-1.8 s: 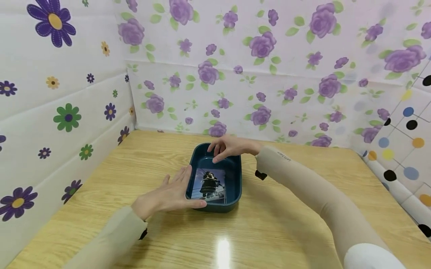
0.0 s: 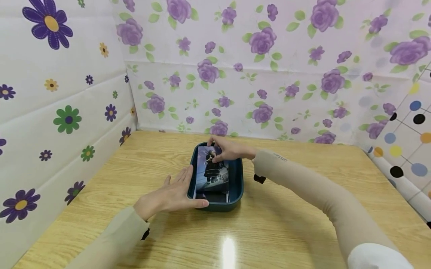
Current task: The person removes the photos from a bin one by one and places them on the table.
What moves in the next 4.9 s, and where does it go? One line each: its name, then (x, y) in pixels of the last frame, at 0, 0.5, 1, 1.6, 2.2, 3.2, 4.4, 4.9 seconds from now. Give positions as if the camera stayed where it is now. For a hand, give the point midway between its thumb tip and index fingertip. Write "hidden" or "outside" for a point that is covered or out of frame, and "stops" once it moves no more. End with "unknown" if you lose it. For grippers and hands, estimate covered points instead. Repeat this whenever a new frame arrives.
photo of a dark-coated figure against a blue sky: (213, 170) (254, 151) (285, 167) (292, 167) stops
dark purple portrait photo: (213, 197) (213, 197) (213, 197) (213, 197) (213, 197) (212, 183) (273, 155) (322, 171)
right hand: (208, 153) (248, 137) (274, 155) (265, 152) (212, 155) (211, 169) (268, 141) (314, 158)

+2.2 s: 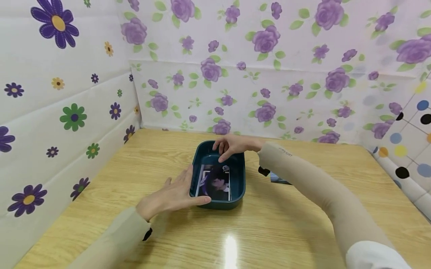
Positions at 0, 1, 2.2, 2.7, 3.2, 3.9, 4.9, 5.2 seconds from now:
dark purple portrait photo: (214, 182) (214, 181) (275, 154) (325, 171) (322, 172) hidden (320, 171) (320, 171)
right hand: (214, 153) (214, 168) (271, 140) (317, 158) (311, 161) (244, 143) (213, 171) (214, 170)

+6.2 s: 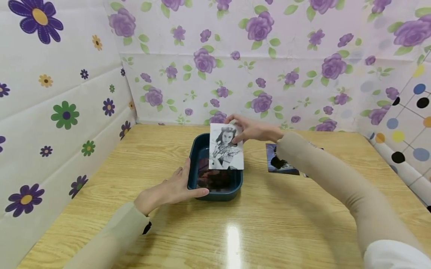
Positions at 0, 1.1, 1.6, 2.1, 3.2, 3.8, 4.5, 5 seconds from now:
black-and-white photo of a long-haired woman: (226, 146) (359, 158) (355, 165) (350, 166) stops
dark reddish-brown photo: (215, 179) (215, 179) (215, 179) (215, 179) (215, 179) (213, 174) (212, 166) (217, 160)
right hand: (227, 133) (349, 144) (346, 152) (337, 148) (213, 149) (213, 164) (210, 153) (217, 144)

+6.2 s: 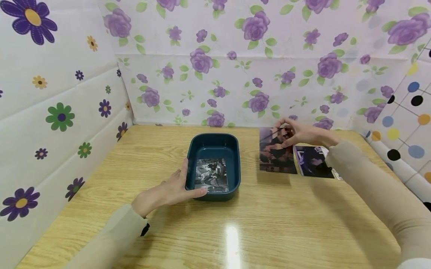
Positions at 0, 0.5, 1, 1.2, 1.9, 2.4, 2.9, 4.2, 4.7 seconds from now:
dark reddish-brown photo: (277, 150) (315, 155) (359, 163) (373, 164) (385, 167) (379, 165) (376, 166) stops
right hand: (275, 137) (312, 141) (351, 150) (364, 152) (378, 151) (371, 149) (366, 152) (239, 134) (212, 166)

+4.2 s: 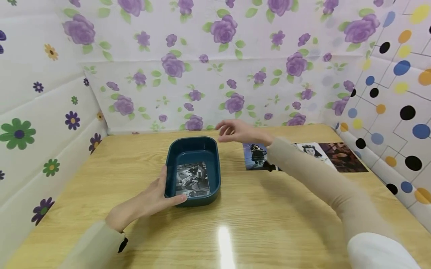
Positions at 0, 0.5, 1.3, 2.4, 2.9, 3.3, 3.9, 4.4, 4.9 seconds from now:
black-and-white photo of a group scene: (193, 180) (192, 181) (189, 172) (257, 193) stops
black-and-white photo of a figure in a white dress: hidden hidden hidden (192, 180) (192, 180) (192, 180) (190, 179) (191, 177) (188, 168)
right hand: (215, 136) (191, 170) (186, 157) (253, 178) (248, 176) (206, 153) (192, 169) (190, 165) (191, 151)

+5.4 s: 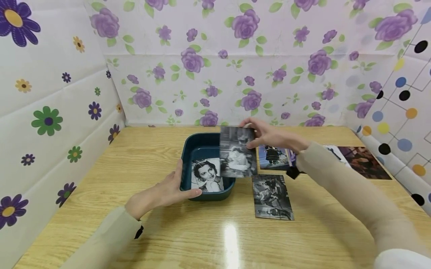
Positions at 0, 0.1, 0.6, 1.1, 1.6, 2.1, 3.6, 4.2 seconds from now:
black-and-white photo of a figure in a white dress: (238, 152) (251, 156) (309, 191) (315, 200) (314, 205) stops
black-and-white close-up portrait photo of a woman: (207, 176) (207, 176) (207, 176) (207, 176) (207, 176) (207, 176) (207, 159) (247, 160)
right hand: (241, 138) (253, 142) (303, 171) (306, 184) (277, 157) (210, 156) (212, 147) (250, 146)

